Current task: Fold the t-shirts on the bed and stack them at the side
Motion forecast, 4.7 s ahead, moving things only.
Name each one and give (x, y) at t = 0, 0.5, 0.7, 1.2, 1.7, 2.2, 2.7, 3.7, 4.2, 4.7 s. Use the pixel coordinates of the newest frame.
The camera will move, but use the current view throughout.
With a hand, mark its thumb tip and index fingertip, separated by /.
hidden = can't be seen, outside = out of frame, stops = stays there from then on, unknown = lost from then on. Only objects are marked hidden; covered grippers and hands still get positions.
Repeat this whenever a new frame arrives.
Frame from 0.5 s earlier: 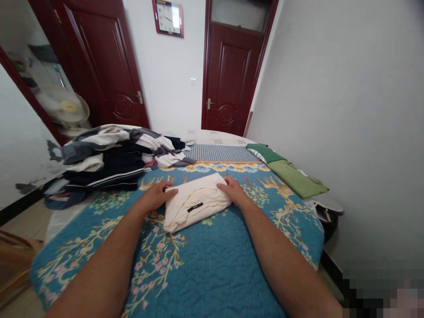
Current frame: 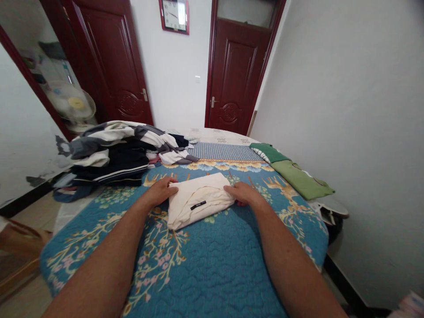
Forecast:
cream t-shirt: (199, 200) (205, 201) (217, 202) (207, 194) (209, 195) (205, 195) (209, 191) (211, 196) stops
left hand: (177, 189)/(178, 184) (184, 199)/(191, 181) (198, 221)/(210, 209) (232, 241)/(241, 229) (185, 187)/(183, 187) (180, 183)/(181, 180) (204, 195)/(204, 183) (194, 188)/(194, 175) (187, 185)/(184, 180) (181, 183)/(180, 181)
right hand: (224, 189)/(231, 198) (228, 179)/(228, 181) (231, 173)/(232, 172) (193, 165)/(190, 160) (230, 185)/(234, 184) (232, 184)/(234, 182) (206, 197)/(212, 184) (225, 188)/(230, 179) (238, 188)/(238, 195) (233, 187)/(234, 189)

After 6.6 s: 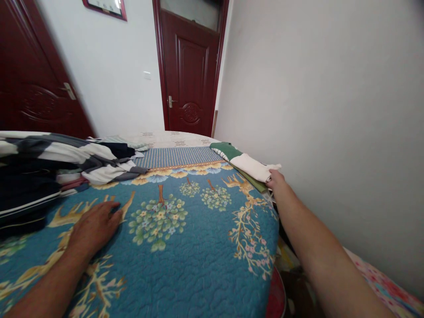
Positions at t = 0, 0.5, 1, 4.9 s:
cream t-shirt: (252, 167) (253, 166) (255, 170) (254, 177)
grey and white striped shirt: (60, 152) (60, 152) (60, 152) (142, 224)
left hand: (122, 208)/(119, 205) (122, 208)/(120, 205) (122, 209)/(120, 205) (113, 214)/(110, 222)
right hand: (268, 167)/(268, 163) (264, 169)/(266, 165) (275, 173)/(281, 168) (146, 211)/(142, 210)

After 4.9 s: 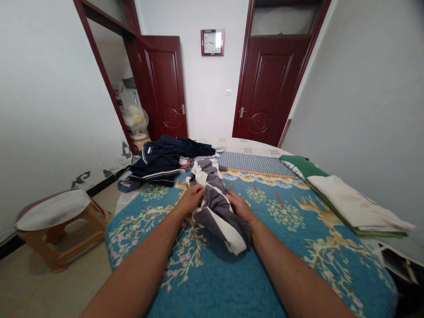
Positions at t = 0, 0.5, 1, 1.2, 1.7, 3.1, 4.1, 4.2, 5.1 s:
grey and white striped shirt: (215, 205) (224, 205) (228, 201) (227, 202) (220, 201) (221, 199) (214, 192) (219, 193) (230, 193)
left hand: (206, 189)/(203, 194) (193, 181)/(189, 182) (184, 179)/(186, 172) (181, 181)/(184, 174) (181, 178)/(180, 175) (212, 193)/(213, 194) (201, 180)/(200, 182) (204, 182)/(203, 185) (213, 205)/(215, 200)
right hand: (226, 195)/(221, 193) (260, 185)/(257, 184) (252, 191)/(253, 191) (251, 192)/(251, 196) unknown

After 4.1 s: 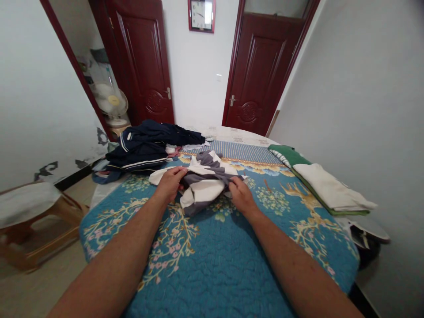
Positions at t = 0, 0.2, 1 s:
grey and white striped shirt: (203, 182) (209, 183) (220, 182)
left hand: (190, 169)/(189, 171) (193, 171)/(192, 174) (203, 194)/(205, 190)
right hand: (229, 183)/(224, 185) (253, 172)/(249, 173) (281, 174)/(282, 171)

